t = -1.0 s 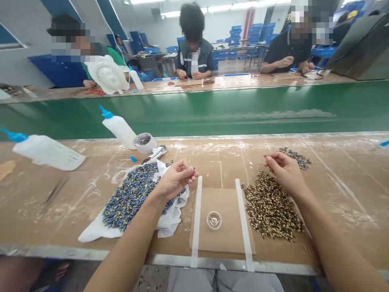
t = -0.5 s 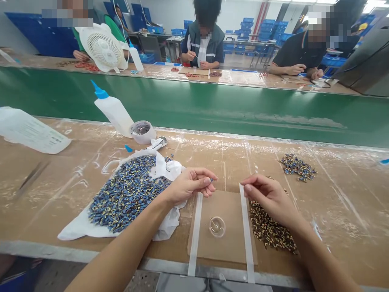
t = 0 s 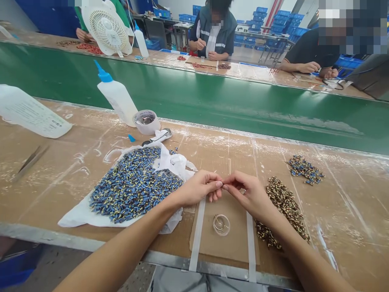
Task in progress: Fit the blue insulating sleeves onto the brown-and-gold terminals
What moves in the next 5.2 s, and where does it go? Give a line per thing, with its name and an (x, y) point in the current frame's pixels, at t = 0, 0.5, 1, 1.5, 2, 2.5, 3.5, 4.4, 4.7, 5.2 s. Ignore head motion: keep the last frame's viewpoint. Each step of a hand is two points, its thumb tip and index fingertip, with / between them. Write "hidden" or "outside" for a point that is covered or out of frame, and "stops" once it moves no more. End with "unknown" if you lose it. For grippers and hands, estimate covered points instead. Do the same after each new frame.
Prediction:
thin wooden glue stick: (219, 222) (219, 222) (221, 222) (232, 210) (235, 185) (233, 186) (225, 227) (219, 220) stops
small blue sleeve: (221, 186) (223, 187) (224, 187) (227, 190) (227, 190) (227, 190) (227, 191) (226, 181) (227, 185) (229, 186)
brown-and-gold terminal: hidden hidden hidden hidden hidden hidden hidden (253, 186) (258, 176) (234, 182)
left hand: (226, 184)/(225, 193) (225, 189)/(229, 189) (225, 190)/(230, 192) (228, 191)/(232, 191) (229, 192)/(231, 194) (229, 193)/(231, 195) (225, 192)/(231, 192) (224, 183)/(231, 182) (227, 188)/(228, 185) (229, 189)/(231, 190)
right hand: (226, 185)/(224, 187) (231, 189)/(233, 194) (222, 216)/(223, 219) (235, 200)/(234, 204) (241, 184)/(240, 183) (238, 186)/(237, 186) (233, 229)/(232, 232) (256, 186)/(256, 190) (261, 176)/(256, 175) (235, 184)/(234, 183)

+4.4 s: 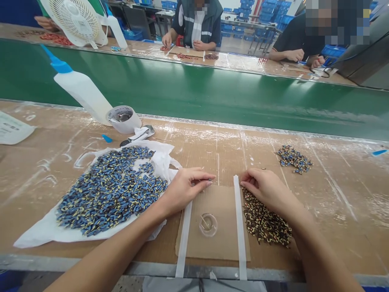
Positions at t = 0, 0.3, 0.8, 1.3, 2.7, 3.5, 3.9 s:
small blue sleeve: (212, 180) (213, 184) (215, 185) (214, 185) (214, 184) (213, 191) (213, 192)
brown-and-gold terminal: (242, 182) (245, 171) (219, 180) (217, 182) (217, 182) (216, 189) (216, 190)
left hand: (210, 182)/(218, 180) (213, 187)/(215, 184) (215, 188)/(218, 189) (213, 187)/(213, 189) (212, 186)/(215, 189) (209, 193)/(210, 201) (209, 195)/(213, 200)
right hand: (244, 182)/(244, 186) (248, 172)/(243, 170) (221, 182)/(221, 181) (218, 186)/(218, 185) (219, 186)/(219, 186) (216, 191)/(219, 196) (216, 193)/(218, 197)

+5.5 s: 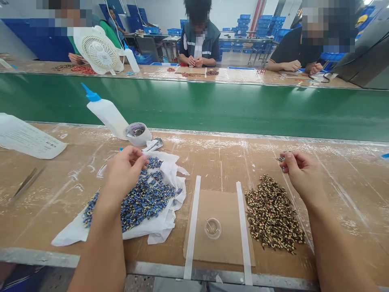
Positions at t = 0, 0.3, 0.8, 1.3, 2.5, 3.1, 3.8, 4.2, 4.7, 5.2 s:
thin wooden glue stick: (210, 226) (210, 226) (210, 226) hidden (219, 218) (224, 195) (223, 195) (222, 196) (213, 233) (212, 225)
small blue sleeve: hidden (193, 171) (212, 189) (213, 190) (215, 195) (218, 200) (218, 200) (218, 200) (217, 197) (216, 195)
left hand: (149, 158)/(146, 160) (192, 169)/(194, 174) (211, 187)/(213, 187) (213, 191)/(216, 188) (218, 198)/(215, 196) (221, 204)/(218, 201) (221, 204)/(218, 203) (220, 204)/(217, 204) (216, 200)/(217, 199) (217, 197)/(216, 198)
right hand: (285, 154)/(279, 157) (265, 162)/(263, 160) (230, 185)/(226, 187) (208, 226)/(208, 226) (220, 205)/(222, 211) (229, 190)/(229, 192) (227, 192)/(226, 194) (225, 196)/(224, 197) (214, 231)/(212, 235) (263, 176)/(261, 176)

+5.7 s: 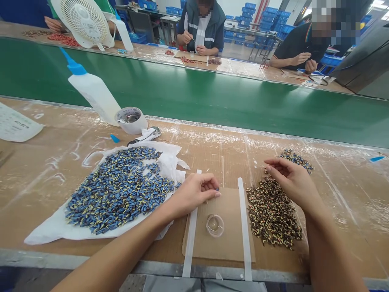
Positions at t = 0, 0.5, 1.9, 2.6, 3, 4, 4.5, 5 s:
small blue sleeve: (219, 191) (220, 187) (220, 195) (220, 187) (221, 187) (221, 190) (292, 162) (296, 159)
brown-and-gold terminal: (266, 166) (226, 185) (223, 193) (224, 186) (224, 185) (223, 189) (294, 161) (298, 157)
left hand: (221, 194)/(218, 193) (222, 191)/(222, 191) (216, 193)/(215, 199) (217, 189)/(219, 191) (219, 190)/(215, 199) (214, 195)/(217, 201) (150, 169)/(146, 167) (142, 163)/(137, 161)
right hand: (266, 168)/(264, 166) (229, 186)/(227, 185) (224, 196)/(227, 201) (226, 188)/(225, 190) (226, 186)/(225, 187) (223, 189)/(225, 195) (294, 160)/(292, 160) (297, 157)/(292, 154)

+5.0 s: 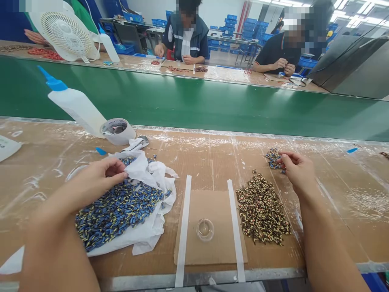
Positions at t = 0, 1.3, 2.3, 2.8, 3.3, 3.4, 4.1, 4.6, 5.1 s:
thin wooden glue stick: (205, 226) (205, 226) (208, 226) (215, 212) (218, 193) (218, 194) (217, 197) (222, 197) (206, 233)
small blue sleeve: (126, 174) (203, 191) (206, 194) (209, 199) stops
left hand: (130, 175)/(125, 174) (204, 193)/(206, 190) (209, 196)/(208, 195) (210, 201)/(210, 200) (212, 204)/(212, 205) (213, 204)/(212, 204) (211, 206)/(211, 207) (211, 206)/(211, 207) (207, 204)/(210, 206)
right hand: (281, 155)/(277, 154) (220, 204)/(214, 206) (209, 218)/(211, 225) (217, 199)/(216, 205) (223, 192)/(222, 191) (222, 192)/(221, 191) (220, 196)/(218, 196) (228, 195)/(226, 195) (209, 234)/(202, 238)

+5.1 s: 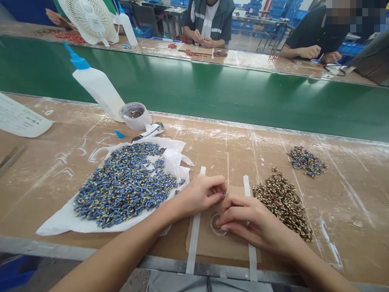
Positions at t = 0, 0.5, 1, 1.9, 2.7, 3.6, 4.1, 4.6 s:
small blue sleeve: (225, 194) (224, 190) (220, 184) (220, 182) (223, 185) (220, 192) (222, 186) (224, 184)
brown-and-gold terminal: hidden hidden (270, 167) (228, 179) (227, 184) (223, 191) (224, 184) (226, 182)
left hand: (221, 196)/(224, 199) (223, 193)/(224, 196) (219, 186)/(219, 187) (218, 184)/(219, 186) (222, 186)/(223, 191) (214, 191)/(215, 197) (221, 190)/(223, 191) (221, 186)/(218, 197)
right hand: (225, 228)/(217, 231) (240, 202)/(231, 185) (272, 169)/(271, 170) (229, 182)/(228, 180) (229, 187)/(229, 189) (224, 192)/(229, 200) (228, 186)/(228, 189) (229, 185)/(227, 187)

